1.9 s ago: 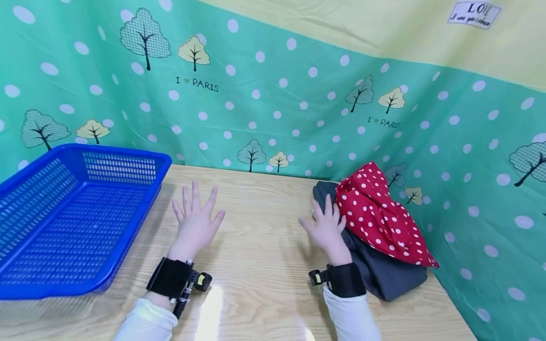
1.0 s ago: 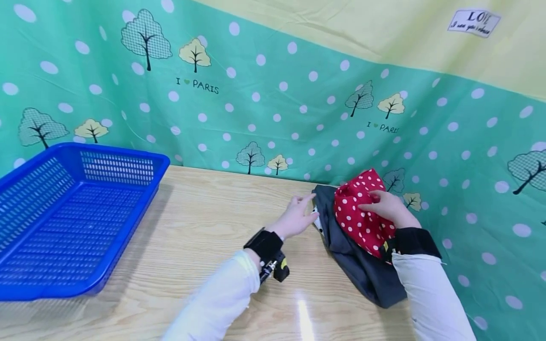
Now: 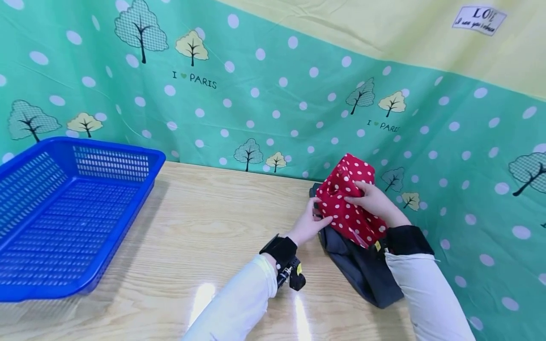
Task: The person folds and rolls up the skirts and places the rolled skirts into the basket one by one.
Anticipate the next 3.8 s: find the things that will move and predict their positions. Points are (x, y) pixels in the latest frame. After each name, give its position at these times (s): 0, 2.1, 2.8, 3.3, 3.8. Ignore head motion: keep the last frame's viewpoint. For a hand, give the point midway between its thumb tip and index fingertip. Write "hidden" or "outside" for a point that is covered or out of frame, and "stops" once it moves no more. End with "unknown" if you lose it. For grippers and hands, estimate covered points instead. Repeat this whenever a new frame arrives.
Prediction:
red polka-dot skirt: (352, 202) (259, 244) (253, 241) (239, 236) (238, 238)
left hand: (326, 210) (205, 194) (185, 219) (165, 197) (181, 208)
right hand: (343, 194) (276, 228) (353, 202) (331, 219) (319, 229)

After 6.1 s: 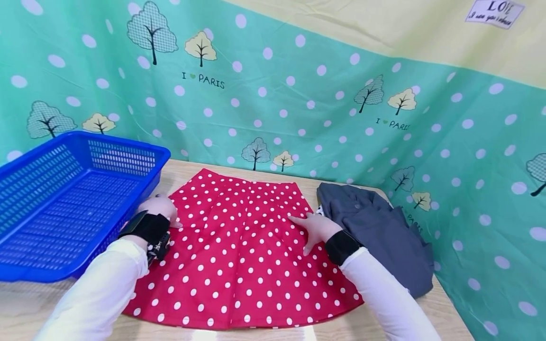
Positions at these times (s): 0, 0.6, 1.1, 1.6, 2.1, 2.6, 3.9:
red polka-dot skirt: (244, 248) (244, 246) (245, 246) (253, 248) (257, 248) (262, 249) (286, 240)
left hand: (164, 215) (165, 214) (175, 195) (225, 190) (252, 224) (227, 235) (318, 262)
right hand: (294, 236) (293, 234) (291, 218) (276, 189) (256, 190) (272, 186) (304, 187)

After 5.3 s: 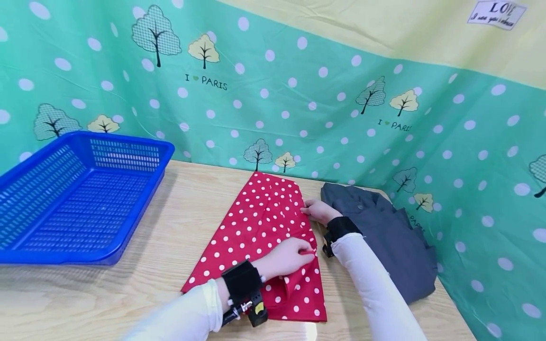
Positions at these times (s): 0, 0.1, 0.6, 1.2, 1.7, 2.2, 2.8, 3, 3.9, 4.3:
left hand: (308, 263) (310, 271) (311, 280) (301, 295) (314, 280) (320, 302) (317, 310) (307, 287) (249, 236) (242, 236)
right hand: (296, 212) (295, 211) (294, 209) (296, 219) (299, 220) (299, 220) (302, 222) (301, 222) (288, 242) (286, 226)

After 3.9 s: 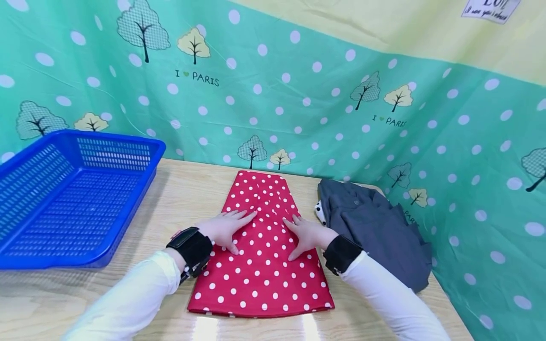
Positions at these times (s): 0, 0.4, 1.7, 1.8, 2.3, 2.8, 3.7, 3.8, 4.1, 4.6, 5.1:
red polka-dot skirt: (262, 244) (257, 237) (243, 223) (240, 217) (241, 205) (241, 205) (243, 202) (243, 202) (245, 203) (250, 206) (255, 212)
left hand: (243, 235) (236, 235) (214, 225) (217, 224) (224, 219) (189, 202) (189, 227) (189, 226) (190, 227) (201, 243) (223, 256)
right hand: (283, 240) (281, 224) (265, 236) (272, 228) (250, 244) (255, 240) (281, 215) (281, 214) (260, 229) (272, 225) (278, 224)

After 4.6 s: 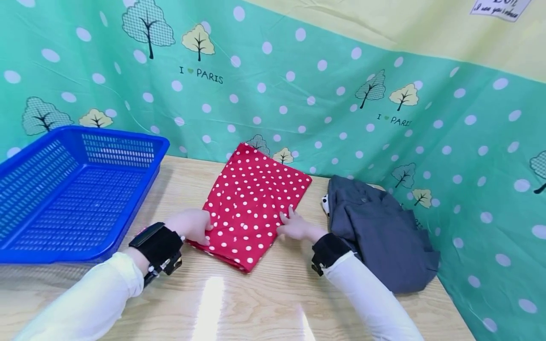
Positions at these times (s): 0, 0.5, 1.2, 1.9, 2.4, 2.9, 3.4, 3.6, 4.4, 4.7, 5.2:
left hand: (205, 241) (226, 254) (231, 266) (233, 271) (244, 269) (247, 249) (244, 247) (241, 247) (240, 253) (238, 248) (239, 243)
right hand: (275, 224) (282, 223) (270, 261) (267, 273) (268, 266) (270, 250) (273, 246) (273, 245) (269, 252) (271, 251) (273, 243)

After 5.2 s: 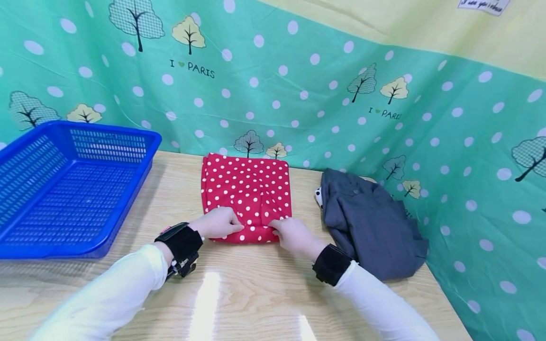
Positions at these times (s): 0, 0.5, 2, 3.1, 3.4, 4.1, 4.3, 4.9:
left hand: (234, 237) (232, 234) (238, 234) (237, 229) (232, 236) (233, 226) (233, 222) (231, 220)
right hand: (268, 235) (267, 233) (265, 237) (263, 227) (266, 228) (260, 229) (260, 227) (262, 221)

